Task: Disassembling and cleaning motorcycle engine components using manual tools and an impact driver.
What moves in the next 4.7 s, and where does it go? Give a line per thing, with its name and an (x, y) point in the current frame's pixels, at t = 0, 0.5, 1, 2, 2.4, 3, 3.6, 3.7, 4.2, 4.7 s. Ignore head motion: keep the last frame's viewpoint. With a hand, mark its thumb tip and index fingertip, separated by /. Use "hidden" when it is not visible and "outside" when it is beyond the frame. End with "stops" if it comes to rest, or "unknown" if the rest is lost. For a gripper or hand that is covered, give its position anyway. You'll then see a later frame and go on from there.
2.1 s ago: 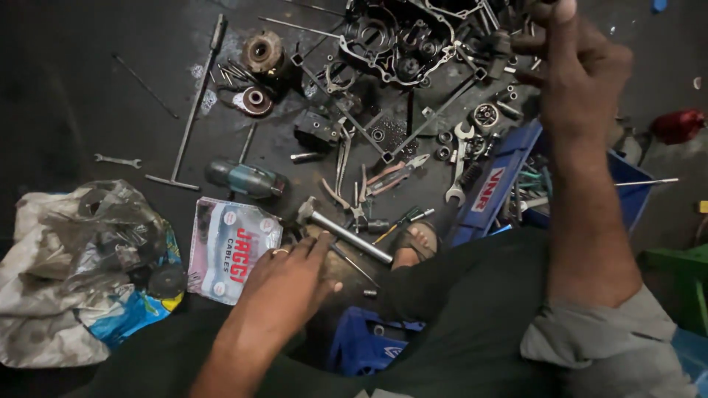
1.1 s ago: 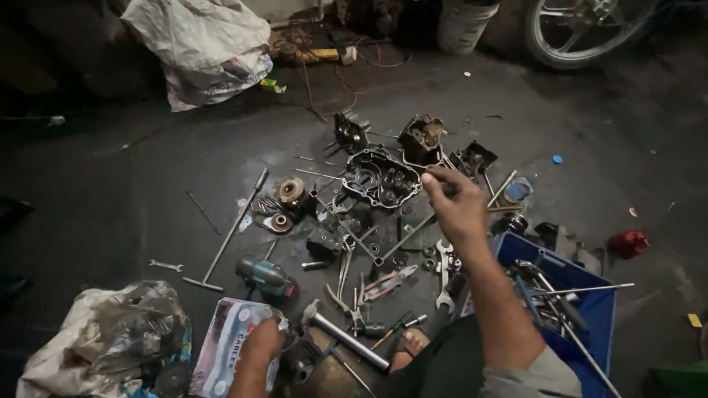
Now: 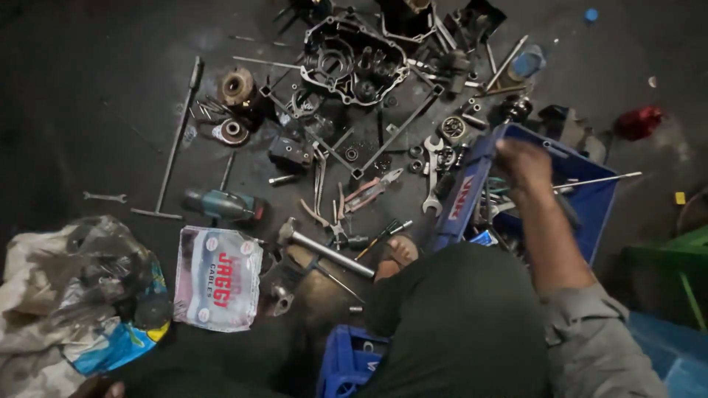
white printed plastic pouch: (218, 279) (218, 279) (218, 279) (200, 289) (215, 270) (227, 259) (266, 287) (276, 290) (301, 286) (325, 281)
dark toothed gear: (445, 186) (445, 186) (440, 195) (416, 242) (347, 257) (345, 250) (363, 256) (358, 267) (316, 301) hidden
left hand: (116, 380)/(96, 360) (77, 374)/(64, 357) unknown
right hand: (501, 143)/(498, 139) (460, 190)/(464, 175) (444, 183)/(454, 175) (377, 253)/(405, 205) (333, 285)/(346, 219) (325, 279)/(347, 217) (351, 285)/(357, 221) (361, 293)/(360, 229) (318, 324)/(314, 268) (321, 311)/(324, 266)

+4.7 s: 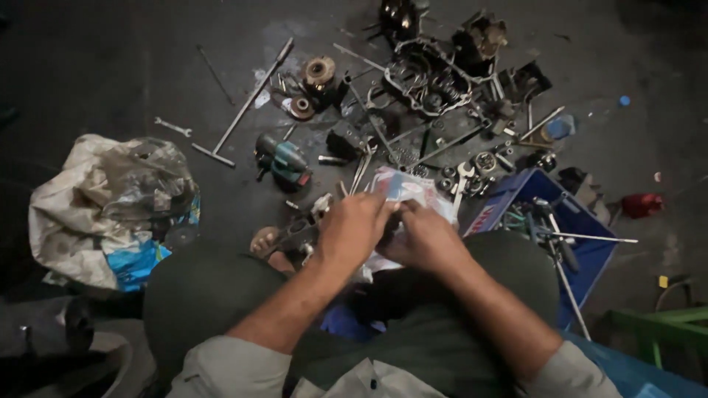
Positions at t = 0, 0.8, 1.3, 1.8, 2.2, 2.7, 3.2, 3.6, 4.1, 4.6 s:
white printed plastic pouch: (415, 210) (411, 223) (385, 209) (387, 219) (376, 227) (382, 217) (363, 196) (348, 199) (431, 214) (432, 221)
left hand: (395, 204)/(384, 205) (390, 202)/(380, 200) (383, 197)/(372, 198) (384, 196)/(375, 202) (369, 214)/(367, 211) (375, 197)/(373, 197) (368, 179)/(364, 194) (367, 192)/(363, 205) (435, 212)/(422, 216) (425, 224)/(432, 217)
right hand: (384, 249)/(394, 213) (375, 210)/(375, 215) (477, 182)/(471, 165) (476, 193)/(481, 190) (475, 180)/(481, 184) (477, 173)/(475, 177) (386, 191)/(378, 183) (357, 222)/(354, 221) (389, 245)/(386, 249) (413, 231)/(406, 241)

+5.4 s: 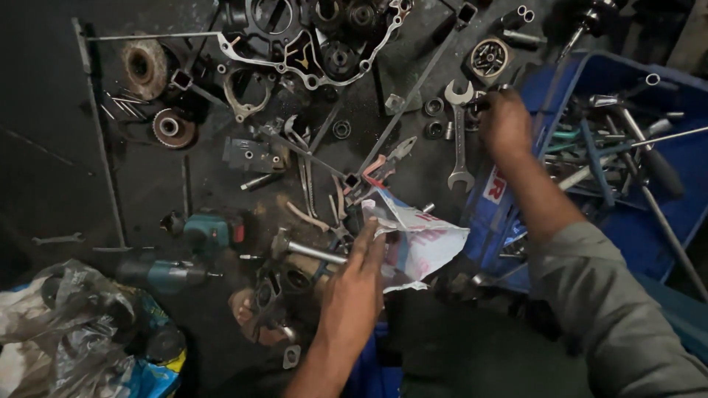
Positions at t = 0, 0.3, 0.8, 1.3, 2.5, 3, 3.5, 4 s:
right hand: (485, 114)/(486, 98) (485, 109)/(480, 95) (458, 198)/(457, 179) (407, 241)/(405, 237) (501, 91)/(503, 74) (495, 102)/(494, 101) (499, 125)/(498, 125) (490, 129)/(493, 130)

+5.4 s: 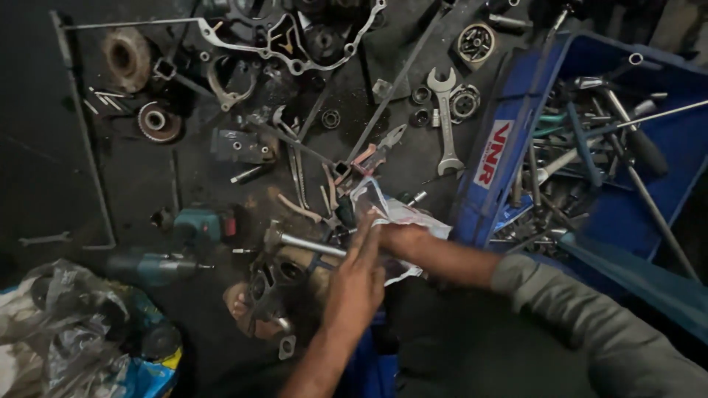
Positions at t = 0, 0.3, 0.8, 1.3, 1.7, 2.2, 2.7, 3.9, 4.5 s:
white printed plastic pouch: (396, 227) (399, 227) (406, 232) (394, 230) (405, 228) (409, 223) stops
small dark metal ring: (420, 95) (420, 95) (420, 95) (420, 95) (420, 95) (430, 94) (427, 198) hidden hidden
large ball bearing: (464, 103) (464, 103) (464, 103) (464, 103) (464, 103) (464, 103) (464, 103) (472, 99) (478, 97)
left hand: (375, 270)/(375, 223) (368, 264)/(366, 221) (371, 263)/(370, 222) (373, 264)/(373, 222) (374, 266)/(373, 223) (378, 262)/(376, 212) (375, 256)/(373, 209) stops
right hand: (379, 248)/(375, 238) (416, 229)/(405, 224) (448, 188)/(451, 188) (400, 251)/(400, 238) (428, 131)/(435, 109) (430, 118)/(433, 99) (433, 213)/(421, 190) (476, 115)/(476, 79) (481, 121)/(479, 77)

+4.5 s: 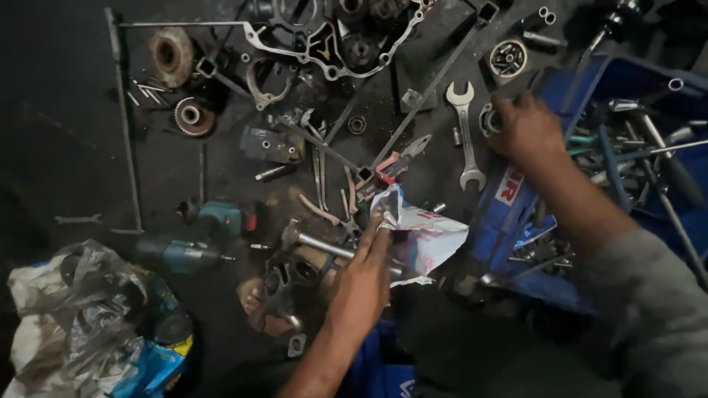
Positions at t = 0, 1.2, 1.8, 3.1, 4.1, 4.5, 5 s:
white printed plastic pouch: (417, 235) (392, 223) (399, 230) (410, 228) (452, 196) (454, 190) (454, 190)
left hand: (381, 267)/(383, 224) (388, 276)/(380, 223) (397, 277)/(388, 225) (235, 351)/(202, 304) (262, 363)/(227, 310) (271, 373)/(246, 328) (274, 355)/(265, 316)
right hand: (494, 143)/(496, 100) (397, 235)/(401, 222) (408, 227)/(414, 212) (459, 217)/(446, 202) (507, 208)/(518, 178) (495, 305)/(499, 230) (347, 338)/(323, 325)

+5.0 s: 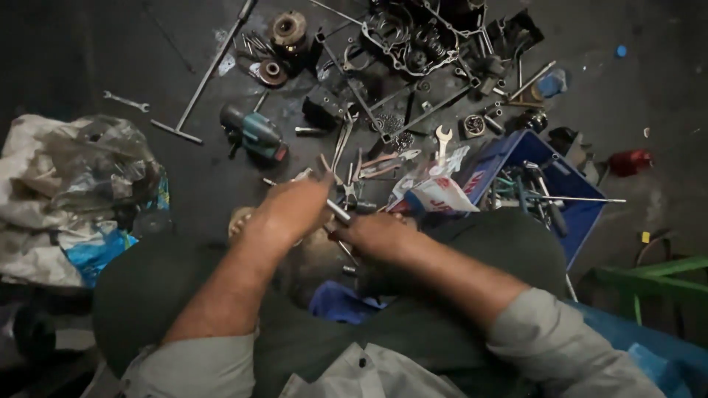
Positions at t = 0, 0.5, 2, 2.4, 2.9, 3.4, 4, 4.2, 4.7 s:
white printed plastic pouch: (434, 186) (434, 186) (434, 186) (434, 186) (434, 186) (434, 186) (434, 186) (441, 189) (427, 204)
round metal hub holding bolts: (473, 125) (473, 125) (473, 125) (473, 125) (473, 125) (473, 125) (477, 112) (478, 109) (470, 119)
left hand: (323, 212)/(325, 183) (336, 210)/(337, 186) (341, 222)/(341, 183) (344, 223)/(341, 183) (342, 222)/(340, 187) (333, 231)/(340, 193) (458, 184)/(464, 170) (477, 174)/(482, 163) (449, 182)/(450, 158)
right hand: (359, 242)/(339, 232) (353, 221)/(348, 204) (348, 221)/(362, 209) (349, 220)/(358, 206) (358, 215)/(355, 194) (506, 103)/(518, 92) (454, 132)/(483, 114) (456, 131)/(485, 111) (455, 132)/(481, 117)

